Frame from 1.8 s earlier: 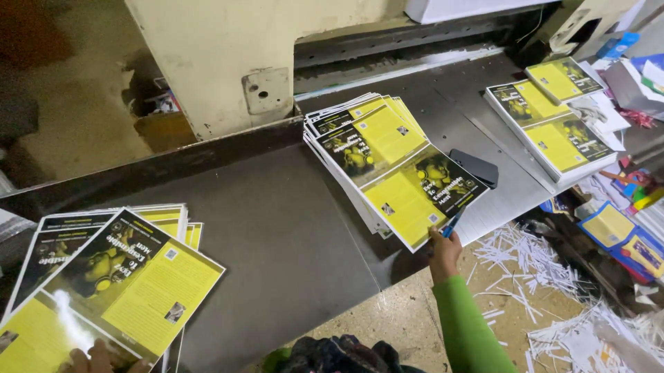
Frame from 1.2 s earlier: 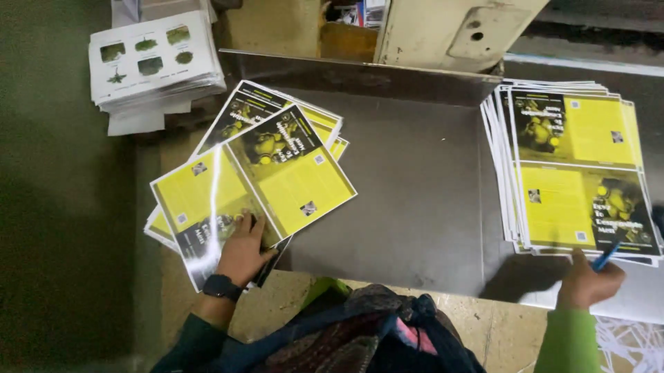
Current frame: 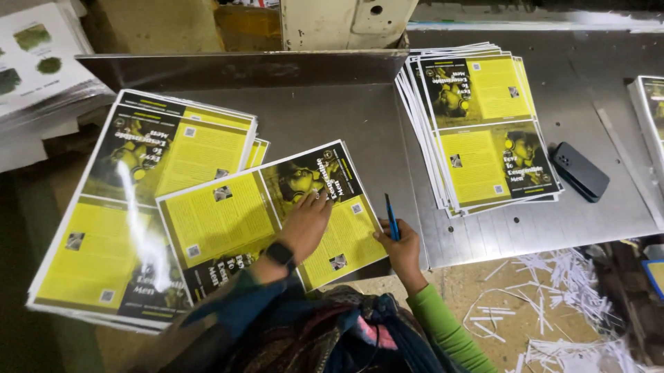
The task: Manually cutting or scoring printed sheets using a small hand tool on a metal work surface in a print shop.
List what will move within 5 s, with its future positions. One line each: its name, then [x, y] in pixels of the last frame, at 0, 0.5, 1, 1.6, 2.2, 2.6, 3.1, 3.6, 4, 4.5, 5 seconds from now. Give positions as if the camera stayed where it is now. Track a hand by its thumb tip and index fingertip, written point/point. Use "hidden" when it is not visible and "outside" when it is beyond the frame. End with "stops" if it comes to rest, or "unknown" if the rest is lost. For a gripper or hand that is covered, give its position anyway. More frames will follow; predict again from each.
yellow and black printed sheet: [278, 230] [278, 218] [279, 215] [281, 217] [280, 215] [281, 217] [280, 214] [280, 211] [281, 210] [278, 214] [282, 231]
blue utility knife: [393, 222] [373, 172] [359, 161] [362, 167] [370, 188] [379, 206] [391, 232] [402, 258] [407, 270] [420, 257] [378, 171]
left hand: [324, 229]/[327, 204] [338, 204]/[342, 151] [331, 180]/[341, 151] [337, 187]/[344, 152] [337, 187]/[344, 152] [335, 187]/[344, 152] [335, 197]/[344, 152] [337, 208]/[342, 153] [337, 209]/[342, 150] [336, 210]/[339, 151] [310, 182]/[298, 158]
right hand: [370, 234]/[379, 223] [372, 188]/[374, 171] [359, 168]/[355, 154] [362, 175]/[357, 162] [371, 199]/[368, 186] [381, 217]/[377, 204] [392, 241]/[388, 229] [402, 267]/[398, 253] [409, 283]/[404, 267] [419, 270]/[423, 254] [362, 188]/[372, 173]

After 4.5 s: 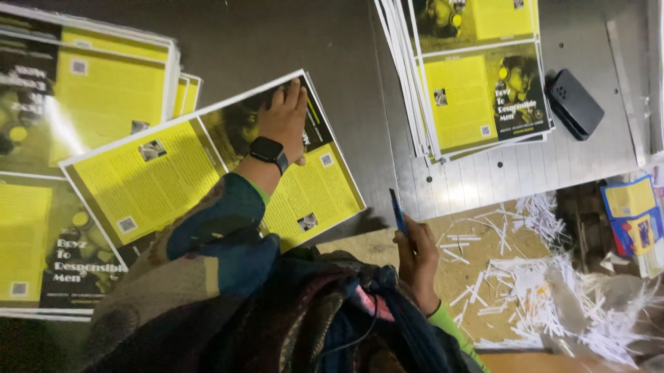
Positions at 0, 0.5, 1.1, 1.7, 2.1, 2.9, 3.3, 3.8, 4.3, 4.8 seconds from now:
yellow and black printed sheet: [228, 176] [239, 194] [233, 179] [243, 181] [237, 178] [257, 151] [261, 152] [256, 153] stops
blue utility knife: [399, 217] [352, 114] [372, 129] [455, 225] [503, 244] [387, 148] [333, 80] [318, 54] stops
left hand: [303, 164]/[303, 88] [271, 130]/[252, 99] [261, 97]/[254, 92] [248, 86]/[240, 84] [226, 79]/[218, 75] [173, 106]/[127, 73] [302, 116]/[299, 61] [299, 114]/[297, 55] [298, 113]/[298, 56] [290, 106]/[297, 54]
right hand: [398, 231]/[403, 213] [333, 136]/[345, 116] [344, 148]/[354, 143] [427, 240]/[434, 229] [479, 259]/[500, 236] [385, 169]/[388, 155] [330, 98]/[335, 80] [319, 65]/[319, 48] [320, 68]/[318, 51] [322, 63]/[318, 49]

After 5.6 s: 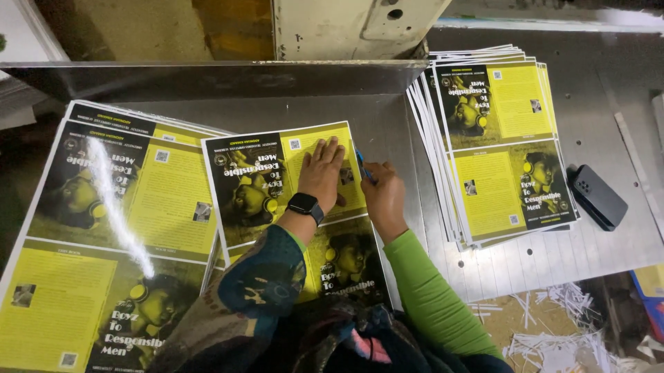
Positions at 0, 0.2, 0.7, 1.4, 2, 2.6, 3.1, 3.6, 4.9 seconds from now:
yellow and black printed sheet: [296, 232] [297, 231] [295, 234] [300, 239] [281, 233] [267, 231] [268, 232] [252, 211] [254, 234]
blue utility knife: [363, 167] [365, 174] [385, 212] [385, 178] [379, 193] [415, 263] [442, 275] [467, 292] [358, 186]
left hand: [325, 183]/[341, 148] [325, 183]/[342, 149] [340, 198]/[340, 149] [322, 141]/[320, 138] [285, 114]/[280, 112] [245, 107]/[241, 111] [214, 119]/[218, 118] [119, 159]/[121, 171] [332, 202]/[345, 169]
right hand: [365, 181]/[363, 167] [367, 190]/[364, 175] [383, 224]/[383, 207] [365, 188]/[372, 183] [361, 211]/[366, 205] [399, 277]/[399, 274] [425, 287]/[425, 280] [461, 300]/[456, 280] [355, 197]/[357, 178]

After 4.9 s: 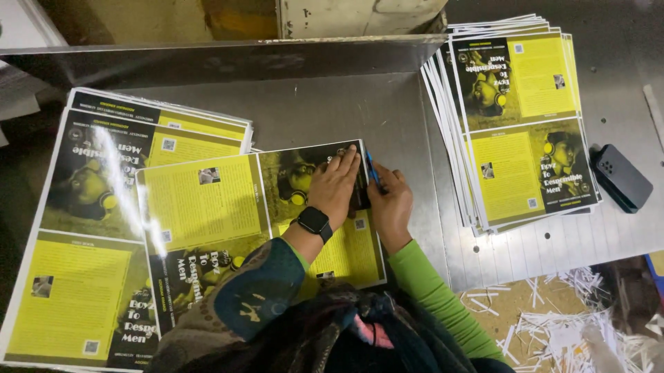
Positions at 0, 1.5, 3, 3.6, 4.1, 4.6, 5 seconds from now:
yellow and black printed sheet: [268, 223] [268, 222] [266, 216] [263, 214] [264, 213] [263, 235] [265, 258]
blue utility knife: [373, 173] [375, 190] [391, 271] [395, 302] [401, 321] [427, 289] [401, 259]
left hand: [345, 190]/[359, 155] [345, 188]/[360, 156] [352, 217]/[357, 155] [350, 211]/[356, 152] [351, 211]/[357, 153] [312, 164]/[307, 156] [320, 203]/[312, 182]
right hand: [370, 184]/[372, 165] [374, 203]/[372, 187] [388, 279]/[387, 263] [398, 317]/[392, 296] [396, 355]/[403, 316] [414, 298]/[415, 293] [382, 279]/[391, 261]

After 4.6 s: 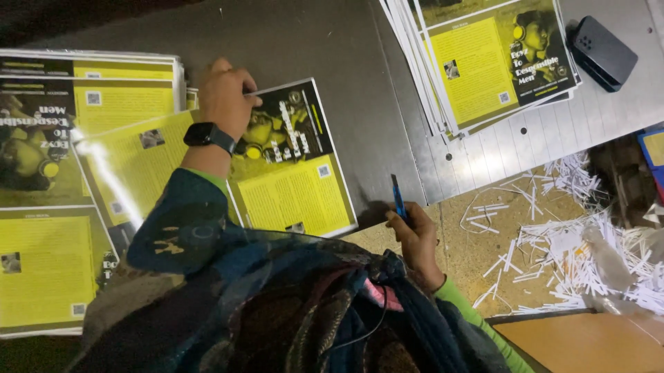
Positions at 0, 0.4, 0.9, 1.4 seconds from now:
yellow and black printed sheet: [225, 181] [231, 202] [247, 210] [254, 220]
blue utility knife: [399, 203] [370, 180] [381, 113] [454, 146]
left hand: [260, 97]/[251, 89] [276, 138]/[262, 116] [290, 138]/[293, 137] [292, 137]/[294, 143]
right hand: [387, 215]/[388, 210] [354, 203]/[361, 184] [354, 121]/[363, 116] [428, 154]/[428, 148]

